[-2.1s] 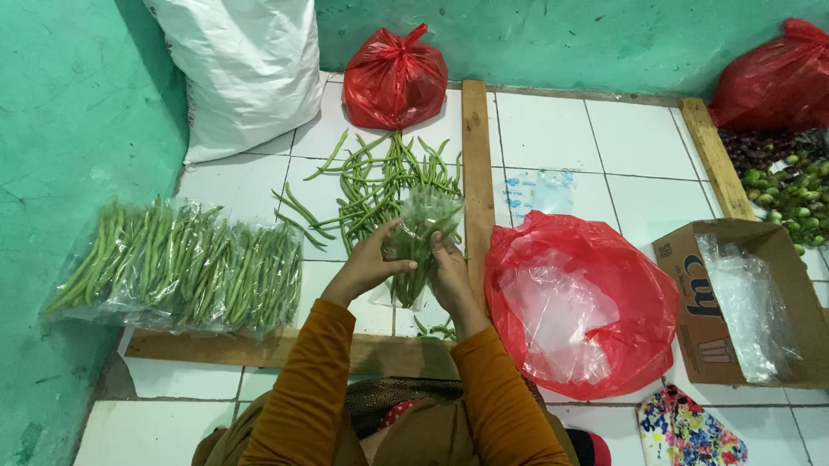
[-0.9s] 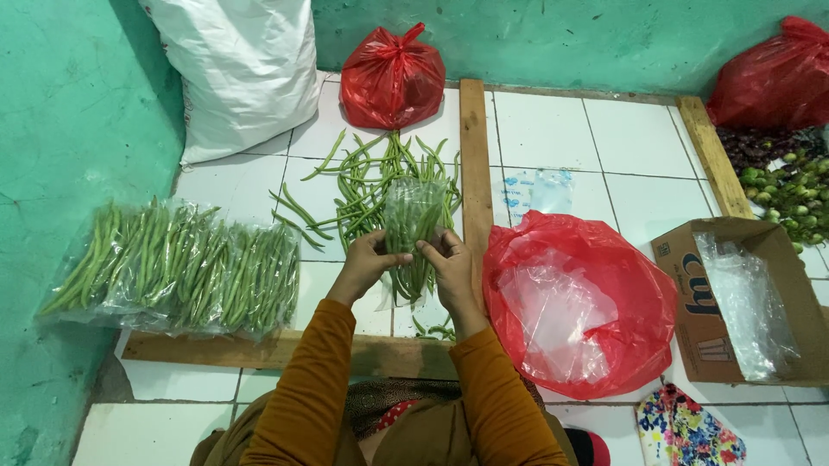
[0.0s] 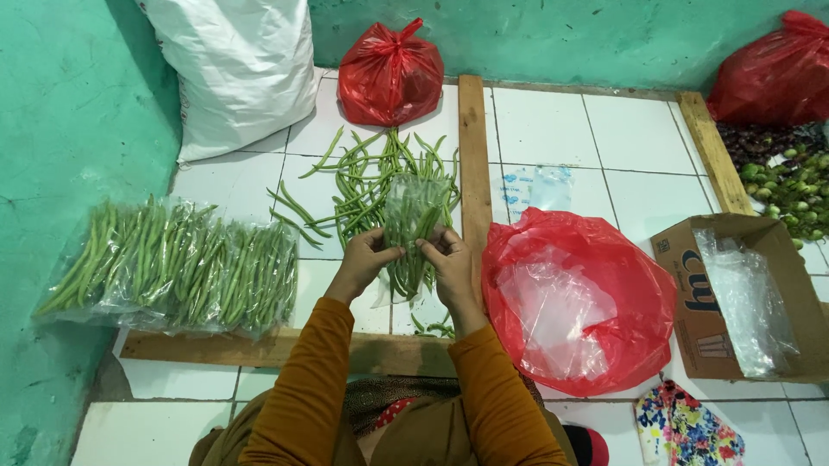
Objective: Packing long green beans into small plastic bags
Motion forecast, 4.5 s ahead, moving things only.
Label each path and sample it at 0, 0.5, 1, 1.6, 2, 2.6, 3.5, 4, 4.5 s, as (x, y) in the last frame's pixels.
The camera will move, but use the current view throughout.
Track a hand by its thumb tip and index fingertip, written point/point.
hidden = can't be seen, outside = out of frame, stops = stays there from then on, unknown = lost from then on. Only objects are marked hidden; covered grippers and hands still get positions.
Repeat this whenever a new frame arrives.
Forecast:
clear plastic bag full of green beans: (412, 238) (416, 240) (417, 241) (425, 246) (422, 246) (418, 248) (402, 262) stops
long green bean: hidden hidden hidden hidden hidden (362, 219) (313, 207) (342, 211) (390, 238)
left hand: (410, 248)/(406, 242) (415, 254)/(407, 247) (414, 251)/(410, 241) (405, 283)/(400, 252) (372, 296)/(385, 283) (362, 223)/(355, 219) (260, 190)/(251, 176) (325, 192)/(315, 176) (393, 216)/(370, 186)
right hand: (411, 238)/(422, 239) (398, 245)/(410, 234) (407, 242)/(417, 226) (423, 229)/(424, 229) (422, 234)/(422, 229) (419, 237)/(417, 231) (409, 242)/(396, 241) (411, 240)/(394, 243) (409, 239)/(403, 240)

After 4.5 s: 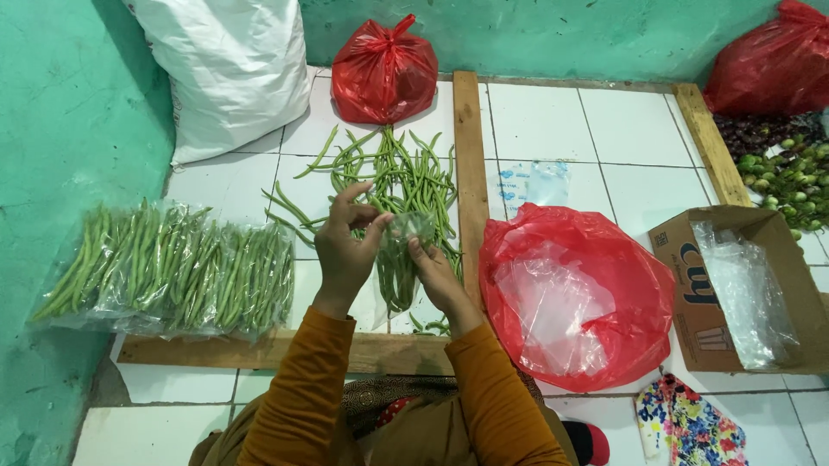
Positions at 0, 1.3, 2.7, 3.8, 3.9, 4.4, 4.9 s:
clear plastic bag full of green beans: (402, 261) (408, 255) (333, 302) (246, 264) (246, 262) (269, 265) (269, 265)
left hand: (391, 214)/(367, 184) (400, 282)/(394, 269) (315, 310)/(311, 283) (231, 307)/(216, 300) (231, 308)/(216, 299) (279, 304)/(271, 281) (419, 318)/(431, 301)
right hand: (407, 237)/(402, 238) (424, 233)/(441, 197) (316, 297)/(319, 288) (225, 268)/(212, 240) (227, 273)/(216, 260) (331, 283)/(325, 261) (513, 301)/(523, 285)

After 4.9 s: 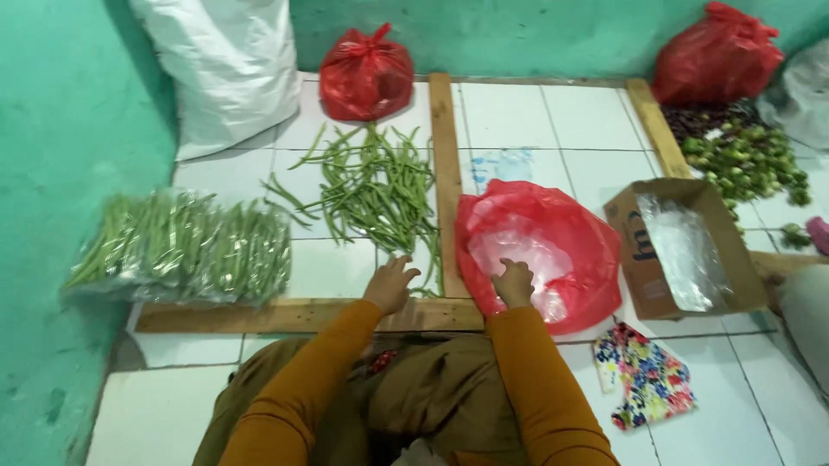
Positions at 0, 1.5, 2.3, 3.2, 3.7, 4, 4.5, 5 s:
small clear plastic bag: hidden (498, 261) (368, 232) (373, 230) (373, 225) (355, 216) stops
left hand: (405, 290)/(416, 275) (495, 251)/(491, 245) (371, 241)/(368, 243) (373, 237)/(366, 225) (364, 224)/(364, 226) (345, 217)/(346, 219) stops
right hand: (492, 276)/(501, 262) (502, 245)/(503, 244) (393, 214)/(395, 202) (393, 221)/(378, 213) (381, 222)/(387, 213) (424, 265)/(425, 261) (430, 278)/(429, 282) (417, 256)/(425, 238)

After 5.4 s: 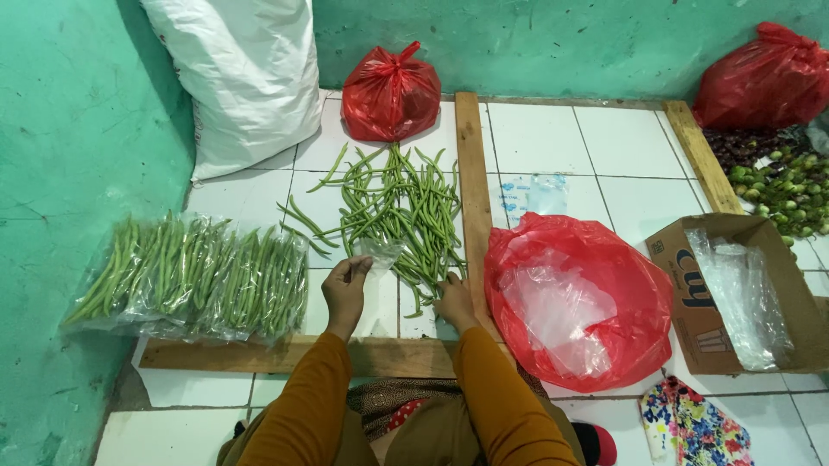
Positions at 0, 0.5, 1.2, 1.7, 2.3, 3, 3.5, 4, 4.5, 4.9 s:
small clear plastic bag: (378, 258) (381, 258) (388, 261) (393, 263) (400, 269) (394, 265) (385, 257) stops
long green bean: hidden (449, 268) (472, 230) (460, 234) (406, 272) (394, 276) (389, 271) stops
left hand: (371, 260)/(369, 259) (373, 261)/(372, 260) (378, 264)/(376, 264) (382, 264)/(382, 262) (389, 266)/(393, 262) (400, 282)/(394, 273) (389, 273)/(383, 267) stops
right hand: (434, 303)/(438, 285) (445, 286)/(443, 279) (459, 231)/(474, 222) (448, 234)/(462, 223) (414, 245)/(416, 241) (409, 257)/(407, 249) (432, 314)/(448, 294) (420, 297)/(440, 298) (428, 308)/(441, 307) (446, 281)/(450, 279)

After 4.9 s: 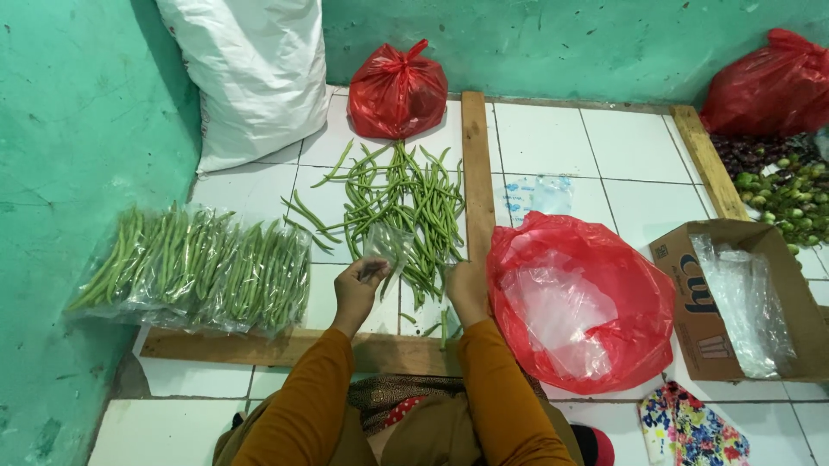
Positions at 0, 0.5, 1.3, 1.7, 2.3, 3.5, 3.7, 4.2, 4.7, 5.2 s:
small clear plastic bag: (387, 252) (386, 252) (390, 254) (392, 254) (408, 256) (399, 258) (389, 251) (377, 243) stops
long green bean: (456, 268) (467, 270) (474, 239) (468, 222) (428, 241) hidden hidden hidden hidden hidden
long green bean: hidden hidden hidden hidden hidden hidden hidden hidden (417, 269) (431, 233)
left hand: (389, 269)/(385, 263) (388, 271)/(386, 263) (392, 272)/(386, 262) (391, 273)/(386, 263) (397, 271)/(399, 264) (407, 283)/(401, 270) (399, 276)/(393, 267) (391, 266)/(388, 259) (390, 270)/(385, 261) (386, 270)/(381, 264)
right hand: (449, 279)/(453, 278) (447, 288)/(452, 265) (466, 238)/(472, 238) (469, 222)/(489, 205) (435, 238)/(465, 195) (419, 249)/(411, 229) (426, 234)/(429, 219) (419, 297)/(409, 282) (418, 273)/(417, 271) (442, 237)/(450, 233)

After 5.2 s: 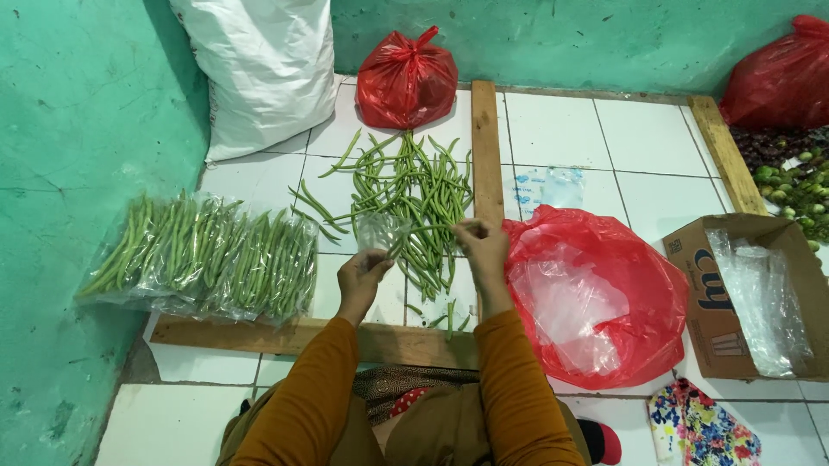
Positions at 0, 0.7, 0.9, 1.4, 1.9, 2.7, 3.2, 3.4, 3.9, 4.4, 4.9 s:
small clear plastic bag: (382, 241) (388, 241) (392, 240) (412, 249) (415, 254) (404, 253) (375, 233) (373, 233) (381, 235) (386, 240) (389, 242)
long green bean: (439, 227) (470, 208) (465, 211) (433, 241) hidden hidden hidden hidden hidden hidden hidden
long green bean: hidden hidden hidden hidden hidden hidden hidden hidden (418, 273) (441, 245) (475, 212)
left hand: (392, 263)/(387, 257) (391, 269)/(386, 261) (395, 272)/(390, 262) (414, 282)/(407, 254) (418, 281)/(414, 273) (412, 270)/(408, 255) (390, 258)/(383, 249) (384, 253)/(382, 246) (382, 251)/(382, 246) (385, 257)/(385, 249) (385, 259)/(385, 252)
right hand: (450, 230)/(458, 227) (512, 206)/(510, 204) (498, 206)/(498, 204) (452, 216)/(455, 220) (433, 224)/(438, 205) (415, 246)/(413, 228) (419, 265)/(424, 255) (418, 287)/(414, 278) (429, 294)/(424, 288) (440, 243)/(443, 238) (512, 209)/(507, 205)

